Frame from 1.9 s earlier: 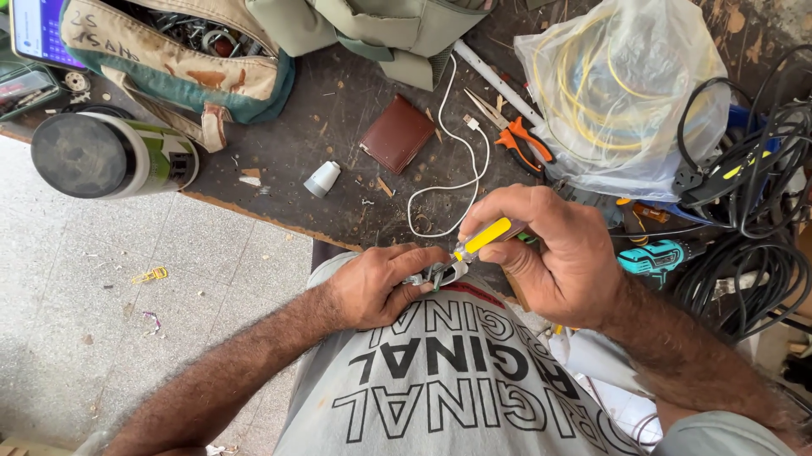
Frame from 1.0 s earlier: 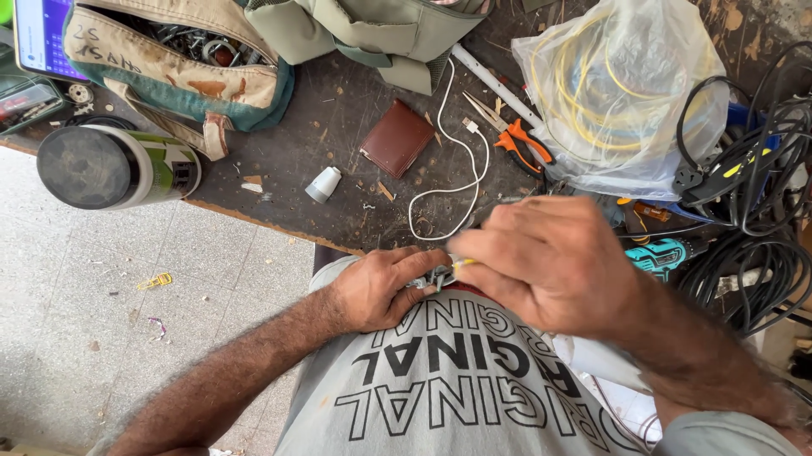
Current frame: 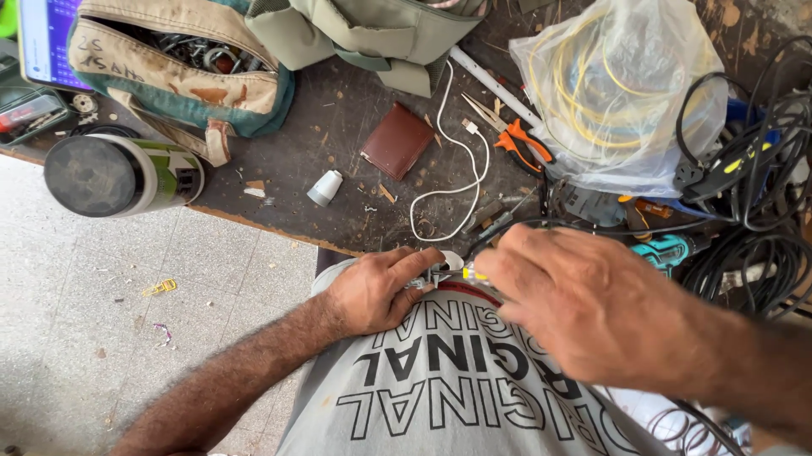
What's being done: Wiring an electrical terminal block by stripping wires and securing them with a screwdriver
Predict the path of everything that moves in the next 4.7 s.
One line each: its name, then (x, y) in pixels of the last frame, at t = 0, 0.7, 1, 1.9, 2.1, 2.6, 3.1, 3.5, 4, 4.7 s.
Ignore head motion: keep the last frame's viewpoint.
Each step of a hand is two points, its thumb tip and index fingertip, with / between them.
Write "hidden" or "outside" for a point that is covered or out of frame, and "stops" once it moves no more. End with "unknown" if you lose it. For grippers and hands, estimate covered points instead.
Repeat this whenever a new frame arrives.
yellow-handled screwdriver: (472, 274) (495, 300) (506, 318) (502, 316) (512, 313) (491, 305) (503, 306) (502, 302) (498, 301) (553, 329)
white plug with terminal block on black cable: (439, 269) (442, 271) (442, 268) (442, 264) (440, 262) (439, 263) (439, 260) (435, 264) (444, 282) (487, 315)
left hand: (423, 287)/(440, 253) (424, 293)/(447, 264) (427, 300)/(452, 271) (425, 298)/(452, 271) (420, 292)/(448, 265) (417, 296)/(446, 267) (419, 291)/(445, 263) (413, 297)/(442, 266) (424, 317)/(456, 280) (263, 348)/(255, 349)
right hand: (498, 315)/(481, 274) (530, 314)/(496, 282) (506, 328)/(509, 302) (502, 321)/(477, 301) (504, 338)/(475, 280) (500, 323)/(473, 301) (498, 317)/(477, 307) (519, 327)/(479, 297) (511, 319)/(488, 308) (565, 334)/(542, 331)

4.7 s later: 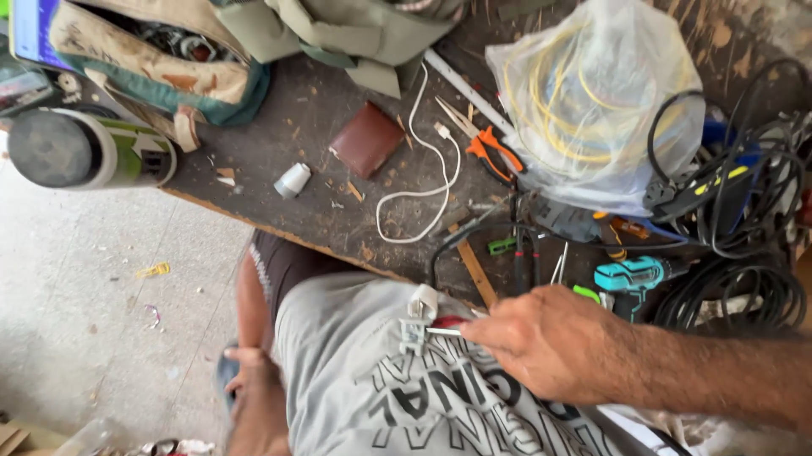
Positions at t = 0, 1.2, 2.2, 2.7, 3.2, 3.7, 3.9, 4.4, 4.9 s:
yellow-handled screwdriver: (459, 333) (385, 325) (390, 238) (392, 205) stops
white plug with terminal block on black cable: (417, 317) (361, 291) (338, 229) stops
aerosol spray can with black cap: hidden hidden outside outside (86, 396) outside outside outside (282, 448)
left hand: (219, 333)/(217, 334) (356, 261)/(390, 270) outside outside (107, 393)/(120, 319) outside outside outside outside
right hand: (490, 343)/(472, 338) (426, 353)/(390, 307) (439, 269)/(451, 255) outside (51, 421)/(71, 390) outside (318, 428)/(345, 417) outside (288, 408)/(310, 405)

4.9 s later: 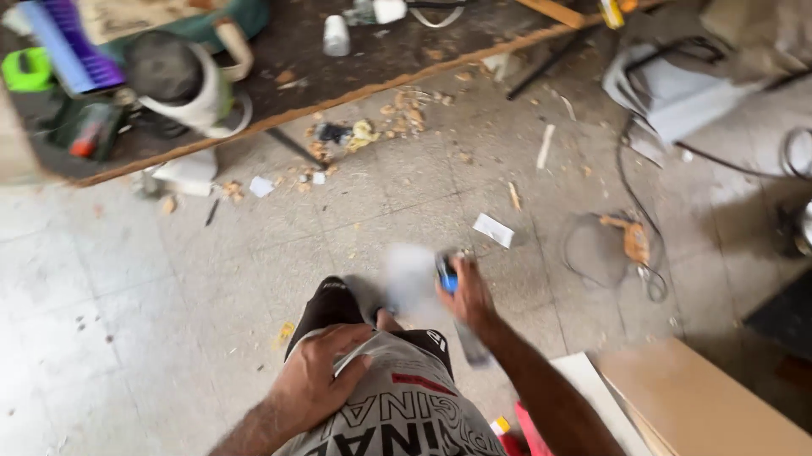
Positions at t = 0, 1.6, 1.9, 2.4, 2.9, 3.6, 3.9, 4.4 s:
white plug with terminal block on black cable: (377, 11) (377, 11) (377, 11) (360, 111) (390, 92) (407, 79) (443, 86) (444, 82)
left hand: (367, 359)/(374, 332) outside outside (211, 136)/(195, 121) (349, 6)/outside outside outside outside
right hand: (437, 282)/(450, 261) (280, 191)/(286, 180) (296, 145)/(293, 133) (354, 69)/(343, 27) (371, 1)/outside outside outside outside

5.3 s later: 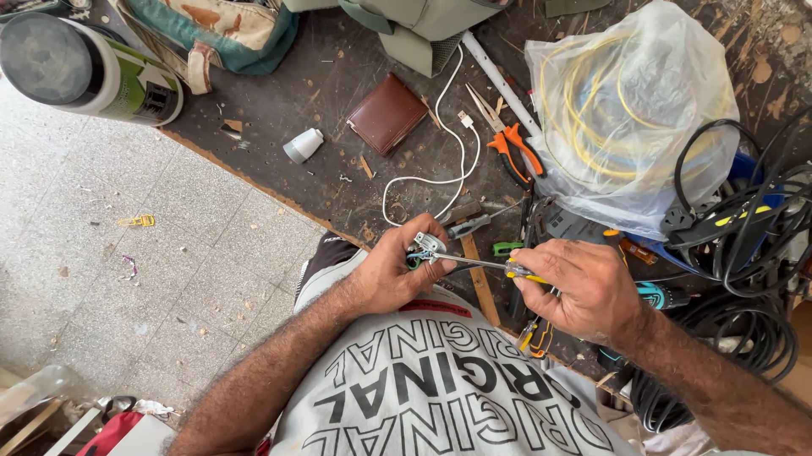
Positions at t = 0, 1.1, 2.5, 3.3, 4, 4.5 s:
yellow-handled screwdriver: (513, 269) (504, 264) (498, 289) (504, 287) (500, 282) (492, 281)
white plug with terminal block on black cable: (426, 250) (419, 245) (424, 269) (427, 261) (434, 313) (430, 315)
left hand: (453, 261)/(444, 254) (451, 259)/(441, 253) (452, 282)/(447, 270) (453, 277)/(450, 265) (446, 334)/(477, 318) (446, 337)/(459, 320)
right hand: (521, 275)/(509, 257) (517, 273)/(504, 253) (510, 306)/(500, 281) (507, 298)/(514, 307) (540, 280)/(518, 268) (537, 275)/(509, 271)

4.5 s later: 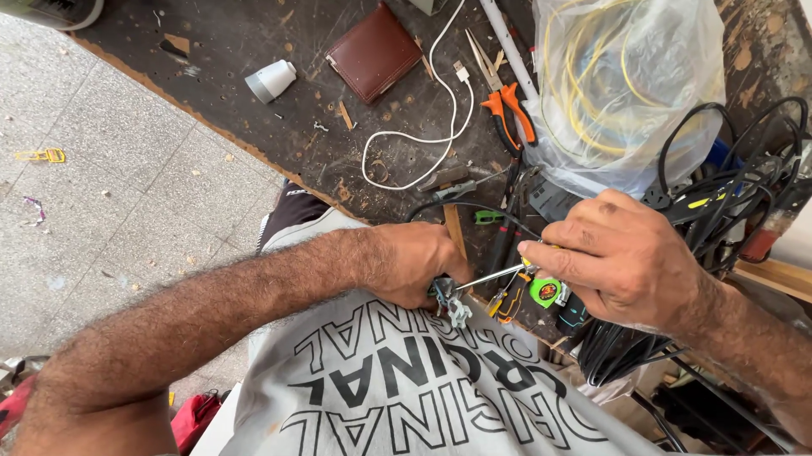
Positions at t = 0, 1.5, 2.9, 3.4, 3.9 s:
yellow-handled screwdriver: (524, 265) (512, 240) (476, 252) (490, 233) (535, 193)
white plug with terminal block on black cable: (449, 299) (414, 190) (417, 211) (398, 185) (400, 163)
left hand: (437, 312)/(451, 294) (400, 159)/(440, 156) (407, 174)/(434, 200) (377, 148)/(417, 160) (372, 125)/(385, 112)
right hand: (552, 256)/(524, 250) (507, 249)/(508, 226) (469, 262)/(474, 235) (483, 238)/(481, 227) (387, 213)/(422, 139)

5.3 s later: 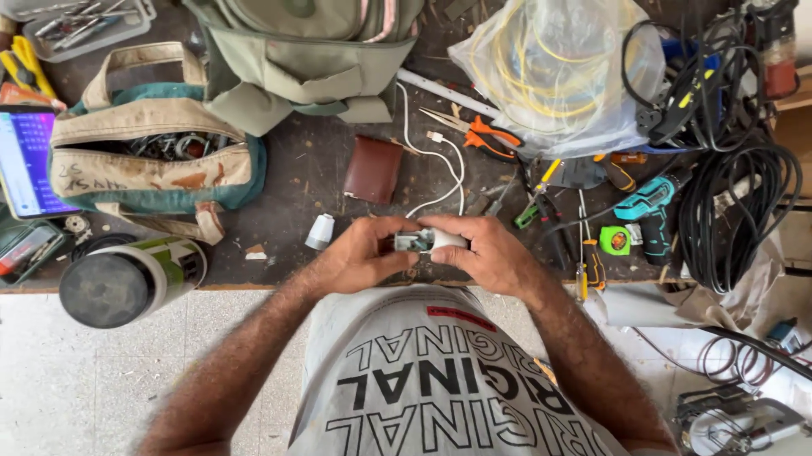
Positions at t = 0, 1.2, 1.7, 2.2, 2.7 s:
white plug with terminal block on black cable: (428, 241) (433, 263) (433, 254) (445, 264) (436, 255)
left hand: (417, 255)/(426, 236) (425, 274)/(426, 280) (425, 262)/(425, 270) (434, 267)/(442, 264) (414, 267)/(430, 252)
right hand: (430, 246)/(420, 214) (438, 293)/(420, 253) (438, 271)/(427, 232) (450, 246)/(462, 274) (453, 242)/(443, 253)

